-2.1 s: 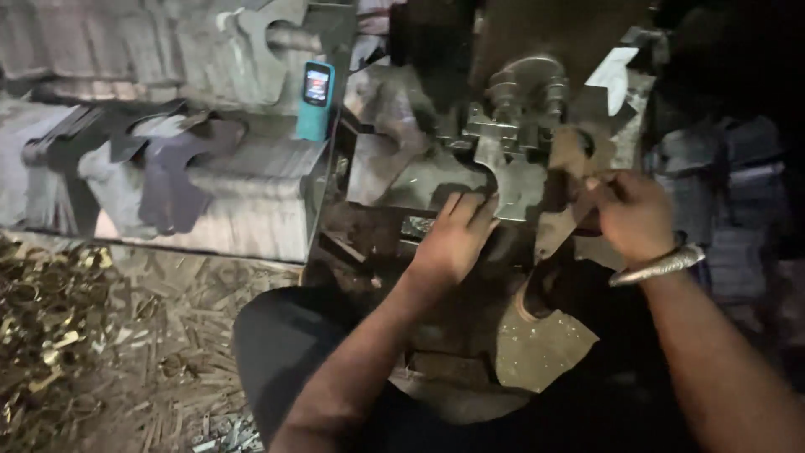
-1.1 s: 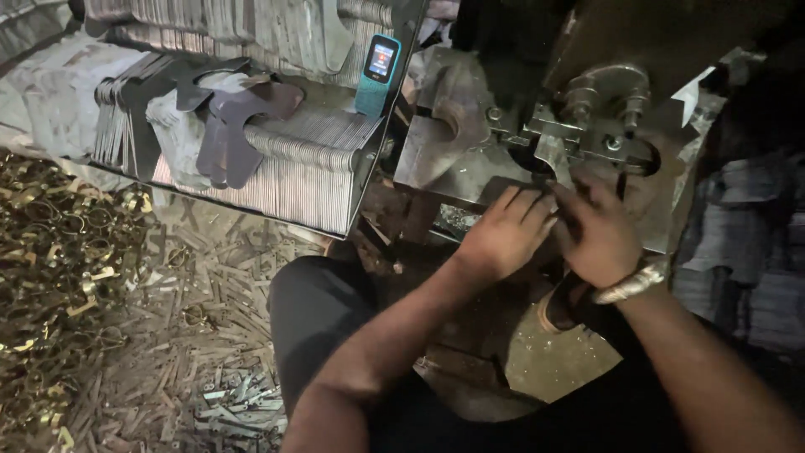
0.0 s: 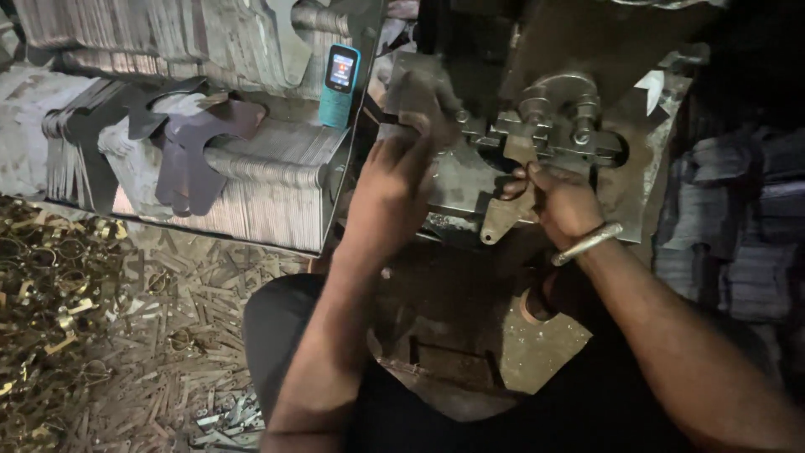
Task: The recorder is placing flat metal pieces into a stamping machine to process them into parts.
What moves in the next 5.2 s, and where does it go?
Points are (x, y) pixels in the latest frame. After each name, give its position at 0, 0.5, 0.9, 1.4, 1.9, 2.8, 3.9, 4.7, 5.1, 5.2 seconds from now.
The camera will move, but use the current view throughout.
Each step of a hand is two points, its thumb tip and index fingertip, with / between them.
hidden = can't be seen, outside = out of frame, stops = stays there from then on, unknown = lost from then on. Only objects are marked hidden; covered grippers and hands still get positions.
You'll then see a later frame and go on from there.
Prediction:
flat notched metal plate: (518, 191) (612, 195) (620, 173) (623, 164) (623, 164) (623, 164) hidden hidden hidden hidden
flat notched metal plate: (428, 113) (529, 172) (527, 168) (526, 167) (527, 209) (509, 185) (619, 156) stops
flat notched metal plate: hidden (426, 126) (426, 126) (426, 126) (426, 126) (438, 143) (533, 166) (510, 189) stops
left hand: (430, 178)/(432, 139) (513, 225)/(517, 195) (515, 221)/(518, 190) (521, 226)/(523, 193) (443, 174)/(426, 139) (455, 195)/(463, 162) (519, 212)/(522, 189) (425, 167)/(419, 138) (417, 168)/(421, 138) (421, 167)/(426, 136)
right hand: (531, 166)/(519, 175) (625, 191)/(627, 189) (626, 142)/(638, 132) (542, 220)/(532, 177) (535, 199)/(522, 207) (527, 161)/(515, 166) (577, 169)/(575, 150) (524, 165)/(510, 178) stops

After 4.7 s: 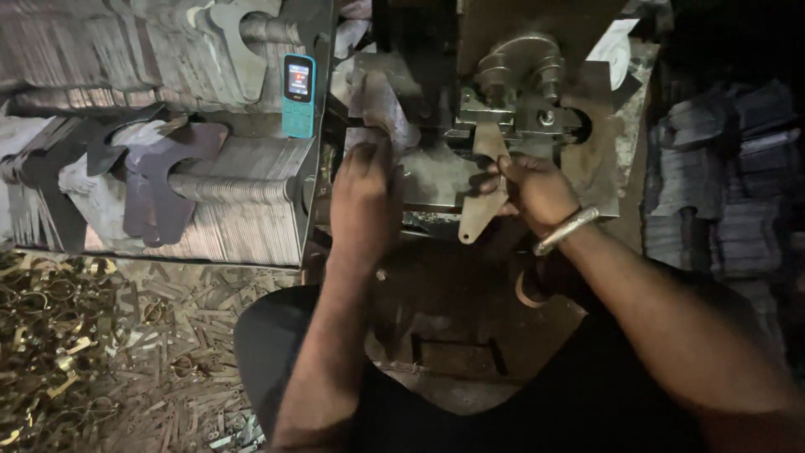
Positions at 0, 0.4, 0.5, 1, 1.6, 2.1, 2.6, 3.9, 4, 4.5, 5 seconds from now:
flat notched metal plate: (491, 182) (489, 182) (490, 178) (589, 177) (606, 153) (602, 143) (602, 143) hidden hidden hidden hidden
flat notched metal plate: (384, 116) (384, 116) (388, 115) (508, 160) (504, 163) (494, 156) (496, 182) (607, 152) (603, 152) (606, 141) (606, 141)
flat notched metal plate: hidden hidden hidden (403, 131) (403, 131) (403, 131) (403, 131) (513, 159) (510, 160) (504, 157) (509, 200)
left hand: (397, 170)/(387, 141) (390, 172)/(390, 140) (392, 171)/(394, 138) (501, 215)/(504, 188) (505, 207)/(504, 179) (506, 216)/(499, 184) (394, 173)/(388, 145) (505, 213)/(504, 180) (504, 213)/(503, 180) (502, 215)/(502, 184) (424, 180)/(411, 149)
right hand: (504, 155)/(491, 170) (503, 150)/(490, 165) (504, 149)/(490, 164) (598, 178)/(593, 174) (606, 117)/(623, 107) (510, 210)/(494, 176) (509, 151)/(495, 165) (619, 118)/(624, 112) (613, 117)/(621, 110) (526, 200)/(511, 162) (516, 190)/(506, 196)

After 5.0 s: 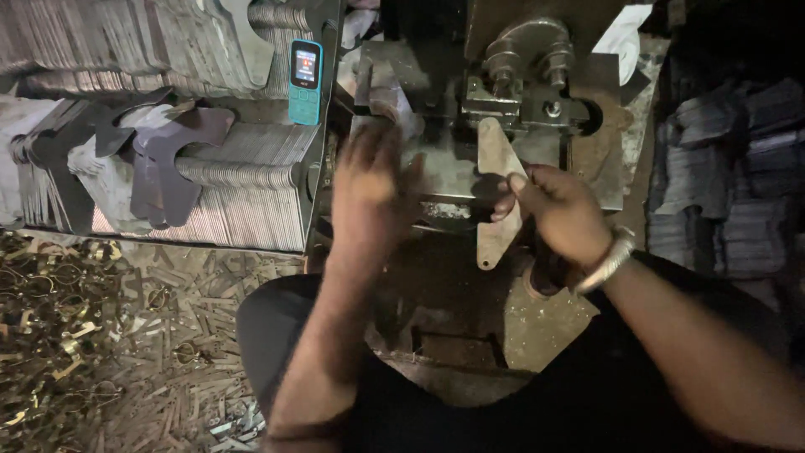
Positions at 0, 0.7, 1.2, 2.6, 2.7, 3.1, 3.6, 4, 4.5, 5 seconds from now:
flat notched metal plate: (506, 191) (490, 169) (575, 173) (593, 133) (593, 133) (593, 133) (593, 133) hidden hidden hidden
flat notched metal plate: (392, 106) (392, 111) (507, 153) (494, 199) (496, 177) (484, 172) (488, 181) (603, 149) (595, 138) (595, 138)
flat notched metal plate: hidden hidden (388, 106) (388, 106) (388, 106) (388, 106) (453, 167) (510, 152) (508, 144) (483, 201)
left hand: (422, 170)/(409, 138) (404, 158)/(403, 131) (497, 204)/(498, 175) (417, 171)/(403, 134) (393, 161)/(381, 124) (386, 166)/(383, 128) (455, 211)/(462, 181) (499, 206)/(499, 173) (500, 203)/(499, 169) (492, 225)/(490, 183)
right hand: (514, 183)/(504, 189) (504, 144)/(494, 155) (594, 169)/(591, 161) (505, 185)/(496, 192) (509, 164)/(497, 178) (497, 144)/(487, 157) (503, 163)/(501, 169) (628, 133)/(629, 132) (609, 122)/(614, 106) (507, 207)/(496, 179)

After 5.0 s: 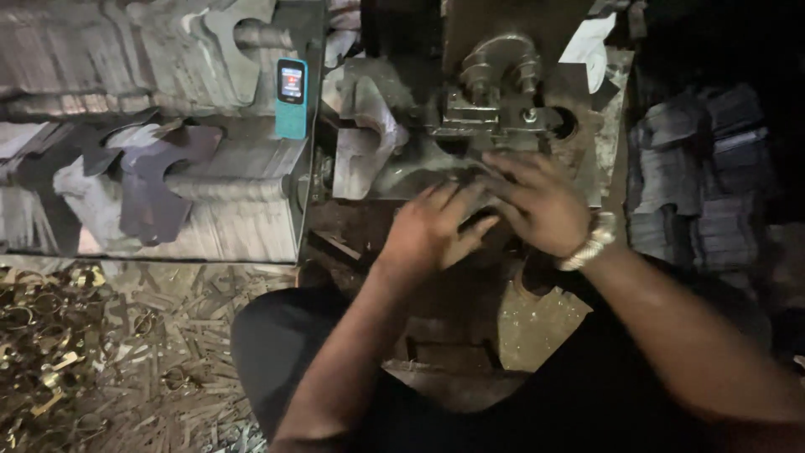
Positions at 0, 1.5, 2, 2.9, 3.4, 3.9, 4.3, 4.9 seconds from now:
flat notched metal plate: (475, 195) (585, 158) (591, 141) (579, 129) (579, 129) (579, 129) hidden hidden
flat notched metal plate: (379, 136) (496, 148) (495, 150) (489, 178) (482, 169) (488, 174) (586, 146) (590, 135)
flat notched metal plate: hidden (388, 114) (388, 114) (388, 114) (388, 114) (388, 114) (491, 147) (498, 139)
left hand: (485, 219)/(481, 179) (492, 197)/(492, 170) (496, 197)/(494, 167) (402, 162)/(387, 134) (390, 167)/(379, 137) (382, 164)/(381, 132) (475, 198)/(482, 173) (494, 196)/(494, 166)
right hand: (499, 203)/(487, 176) (602, 151)/(596, 144) (599, 102)/(608, 95) (500, 163)/(487, 175) (492, 142)/(483, 150) (504, 158)/(495, 160) (602, 134)/(597, 141) (595, 101)/(603, 92)

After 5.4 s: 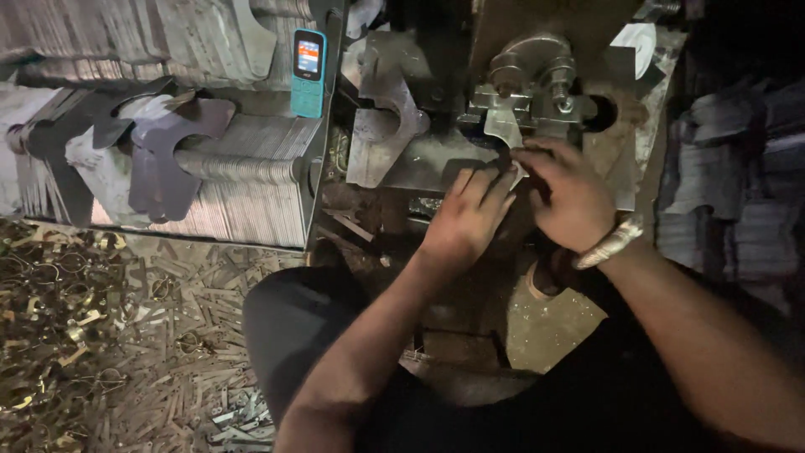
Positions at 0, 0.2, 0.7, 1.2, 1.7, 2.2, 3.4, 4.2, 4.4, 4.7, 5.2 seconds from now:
flat notched metal plate: (508, 138) (505, 141) (495, 174) (491, 165) (489, 165) (488, 161) (503, 166) (541, 181) (630, 153) (626, 135) (624, 122)
flat notched metal plate: (399, 123) (399, 123) (399, 123) (399, 123) (399, 123) (399, 123) (399, 123) (501, 155) (518, 149) (510, 146) (520, 147)
left hand: (511, 201)/(513, 171) (511, 208)/(511, 177) (273, 112)/(262, 87) (295, 116)/(275, 74) (295, 116)/(274, 67) (291, 103)/(270, 59) (391, 177)/(391, 122) (487, 222)/(498, 187) (512, 210)/(516, 175) stops
right hand: (533, 188)/(517, 151) (521, 192)/(509, 159) (501, 189)/(506, 189) (495, 170)/(500, 177) (494, 169)/(504, 177) (498, 164)/(499, 170) (515, 136)/(504, 151) (563, 174)/(558, 169) (645, 139)/(647, 138) (636, 96)/(647, 87) (562, 166)/(558, 149)

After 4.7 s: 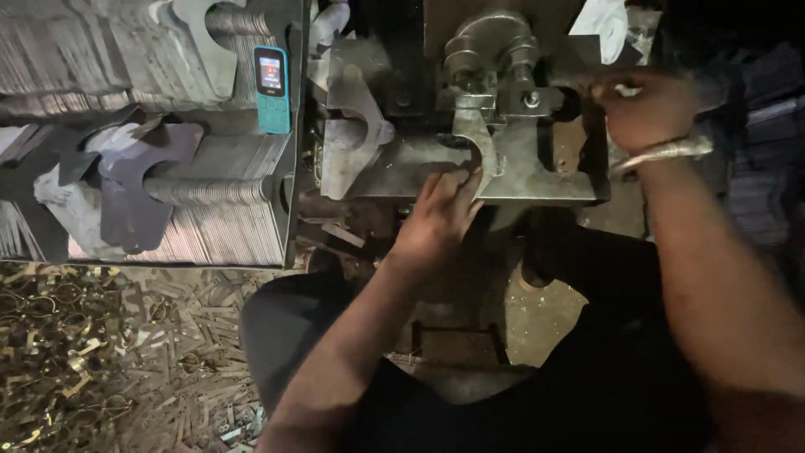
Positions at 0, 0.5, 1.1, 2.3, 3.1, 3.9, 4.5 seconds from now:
flat notched metal plate: (482, 146) (487, 147) (480, 177) (586, 139) (598, 130) (589, 118) (589, 118)
flat notched metal plate: (366, 131) (366, 131) (366, 131) (481, 154) (485, 145) (466, 209) (473, 168)
left hand: (481, 206)/(481, 170) (484, 209)/(484, 175) (365, 178)/(352, 143) (474, 225)/(480, 199) (484, 204)/(480, 169) (472, 233)/(465, 189) (366, 169)/(357, 139)
right hand: (603, 86)/(613, 77) (529, 163)/(523, 148) (489, 168)/(481, 184) (607, 132)/(609, 129) (613, 90)/(618, 84) (489, 213)/(483, 190) (491, 137)/(480, 148)

